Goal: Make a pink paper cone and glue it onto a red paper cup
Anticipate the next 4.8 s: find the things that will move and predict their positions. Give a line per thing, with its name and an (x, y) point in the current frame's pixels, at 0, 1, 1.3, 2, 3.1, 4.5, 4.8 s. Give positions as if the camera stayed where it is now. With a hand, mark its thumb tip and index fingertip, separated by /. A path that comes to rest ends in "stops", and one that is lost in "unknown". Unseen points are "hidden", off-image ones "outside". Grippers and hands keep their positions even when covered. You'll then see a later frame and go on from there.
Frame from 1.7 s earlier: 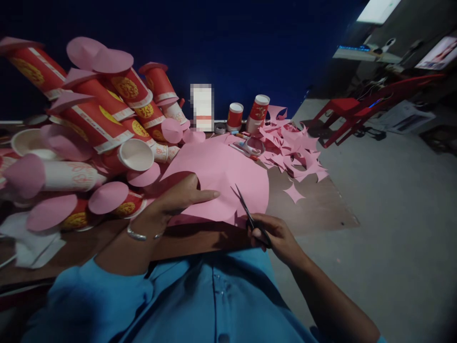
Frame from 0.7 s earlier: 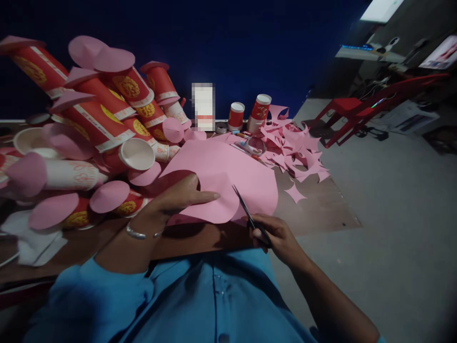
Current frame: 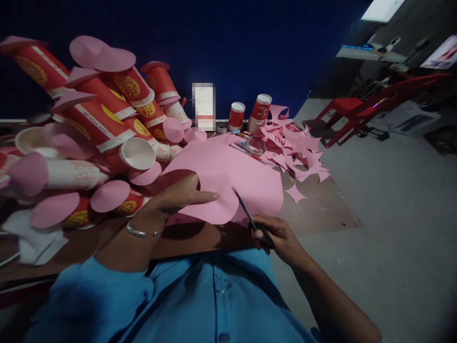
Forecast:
black-handled scissors: (250, 218) (251, 219) (251, 219) (253, 218) (253, 218) (255, 207) (258, 198)
large pink paper sheet: (238, 181) (239, 183) (233, 186) (233, 189) (233, 194) (235, 194) (247, 189)
left hand: (220, 198)/(191, 193) (219, 199)/(190, 191) (219, 200)/(190, 191) (218, 203)/(194, 195) (216, 206)/(194, 200) (217, 176)/(209, 184) (208, 171)/(221, 170)
right hand: (250, 231)/(244, 230) (252, 234)/(254, 240) (252, 234)/(243, 229) (254, 230)/(245, 225) (255, 231)/(245, 224) (257, 217)/(244, 212) (260, 207)/(246, 203)

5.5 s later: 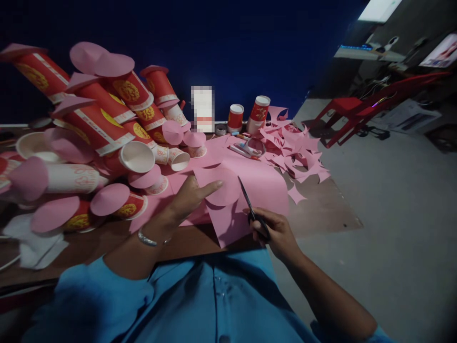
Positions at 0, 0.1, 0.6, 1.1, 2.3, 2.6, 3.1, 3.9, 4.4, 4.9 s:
black-handled scissors: (251, 210) (251, 210) (250, 208) (251, 209) (250, 208) (250, 207) (249, 207) (248, 202) stops
large pink paper sheet: (246, 196) (246, 196) (242, 201) (241, 202) (238, 205) (236, 206) (235, 210) (231, 207) (226, 211) (224, 211)
pink paper circle: (223, 188) (223, 188) (221, 189) (220, 190) (218, 192) (217, 192) (216, 195) (215, 189) stops
left hand: (228, 180)/(225, 169) (227, 180)/(224, 167) (227, 182)/(224, 170) (226, 183)/(223, 169) (224, 188)/(221, 172) (224, 188)/(223, 168) (224, 193)/(222, 179) (222, 187)/(221, 183) stops
right hand: (247, 222)/(239, 213) (248, 222)/(240, 213) (247, 220)/(239, 213) (251, 221)/(240, 214) (248, 222)/(242, 215) (249, 221)/(245, 217) (248, 221)/(241, 213) (245, 214)/(239, 207) stops

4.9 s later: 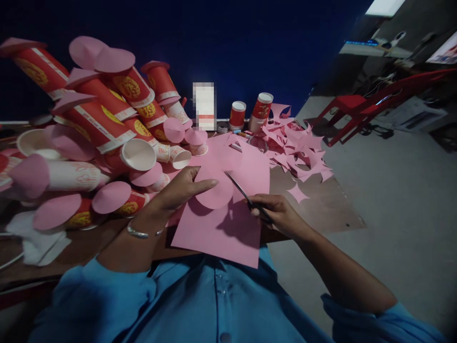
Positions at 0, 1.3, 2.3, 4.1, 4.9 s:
left hand: (222, 185)/(219, 181) (223, 182)/(219, 179) (220, 176)/(221, 171) unknown

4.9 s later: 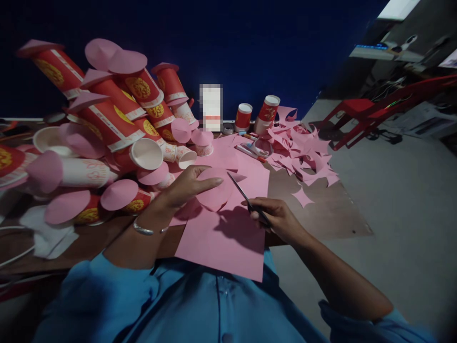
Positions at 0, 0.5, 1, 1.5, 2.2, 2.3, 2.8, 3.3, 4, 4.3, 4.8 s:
black-handled scissors: (248, 202) (249, 202) (248, 202) (249, 202) (247, 201) (247, 201) (247, 201) (247, 201) (248, 197) (243, 202) (244, 184)
large pink paper sheet: (228, 219) (228, 219) (228, 219) (228, 220) (228, 220) (228, 220) (228, 220) (228, 221) (228, 220) (228, 219) (230, 200)
pink paper circle: (214, 188) (214, 188) (214, 188) (214, 188) (215, 188) (215, 188) (214, 188) (213, 185) (213, 184) (212, 175) (210, 170)
left hand: (227, 181)/(225, 177) (228, 181)/(226, 177) (227, 180)/(226, 175) (228, 181)/(225, 177) (228, 183)/(225, 177) (227, 181)/(224, 176) (229, 183)/(225, 178) (228, 181)/(224, 177) (226, 182)/(223, 177) (218, 169)/(212, 165) (213, 161)/(210, 163)
right hand: (246, 214)/(240, 208) (245, 214)/(240, 209) (245, 214)/(239, 207) (246, 215)/(239, 208) (245, 214)/(239, 207) (246, 214)/(239, 206) (244, 214)/(239, 207) (245, 212)/(238, 206) (245, 208)/(239, 202) (251, 210)/(241, 199) (250, 191)/(243, 180)

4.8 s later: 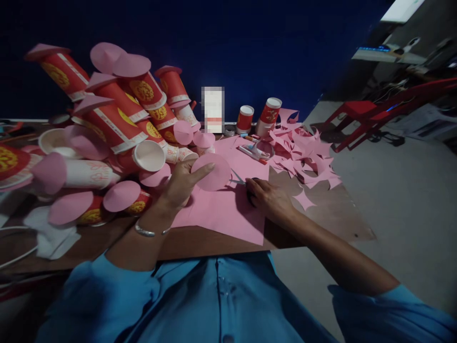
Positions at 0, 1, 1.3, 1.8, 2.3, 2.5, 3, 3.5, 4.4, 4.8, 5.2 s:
black-handled scissors: (246, 186) (243, 156) (243, 156) (240, 162) (243, 161) (246, 159) (243, 162) (242, 163) (238, 162) (234, 167) (232, 177)
pink paper circle: (212, 172) (223, 171) (221, 174) (217, 168) (218, 170) (214, 167) (217, 170) (219, 172) (213, 166) (204, 160) (199, 157)
left hand: (216, 163)/(213, 165) (217, 162)/(213, 176) (224, 173)/(221, 172) (220, 168)/(216, 161) (222, 173)/(218, 167) (220, 170)/(215, 166) (222, 172)/(218, 165) (221, 171)/(220, 169) (213, 164)/(212, 161) (206, 158)/(203, 158) (201, 155)/(199, 154)
right hand: (251, 194)/(245, 182) (234, 171)/(235, 160) (234, 169)/(235, 159) (230, 176)/(233, 165) (232, 171)/(236, 162) (235, 167)/(238, 159) (232, 172)/(236, 162) (231, 173)/(234, 165) (231, 171)/(233, 165) (230, 175)/(230, 171) (228, 187)/(227, 181)

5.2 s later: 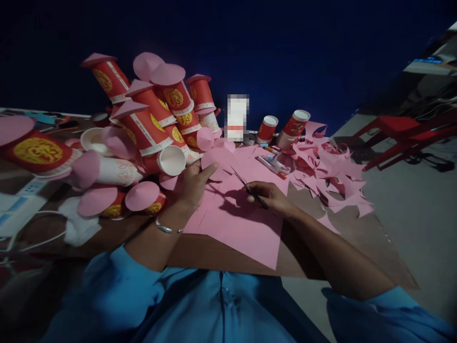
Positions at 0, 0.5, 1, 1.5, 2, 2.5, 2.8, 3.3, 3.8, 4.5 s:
black-handled scissors: (249, 190) (246, 189) (245, 190) (245, 190) (244, 189) (245, 186) (249, 184) (274, 178) (277, 179) (283, 181)
pink paper circle: (218, 165) (224, 169) (223, 169) (224, 170) (223, 170) (221, 167) (218, 164) (227, 177) (232, 184) (237, 183)
left hand: (221, 164)/(219, 162) (225, 167)/(224, 166) (225, 167)/(223, 167) (226, 167)/(223, 167) (225, 168)/(223, 168) (223, 166)/(221, 164) (220, 164)/(217, 162) (230, 178)/(226, 176) unknown
right hand: (245, 200)/(243, 192) (244, 201)/(239, 192) (243, 201)/(237, 192) (243, 201)/(238, 191) (242, 201)/(237, 191) (246, 198)/(241, 186) (248, 189)/(250, 181) (280, 186)/(276, 172) (251, 179)/(248, 179) (245, 182)/(246, 185)

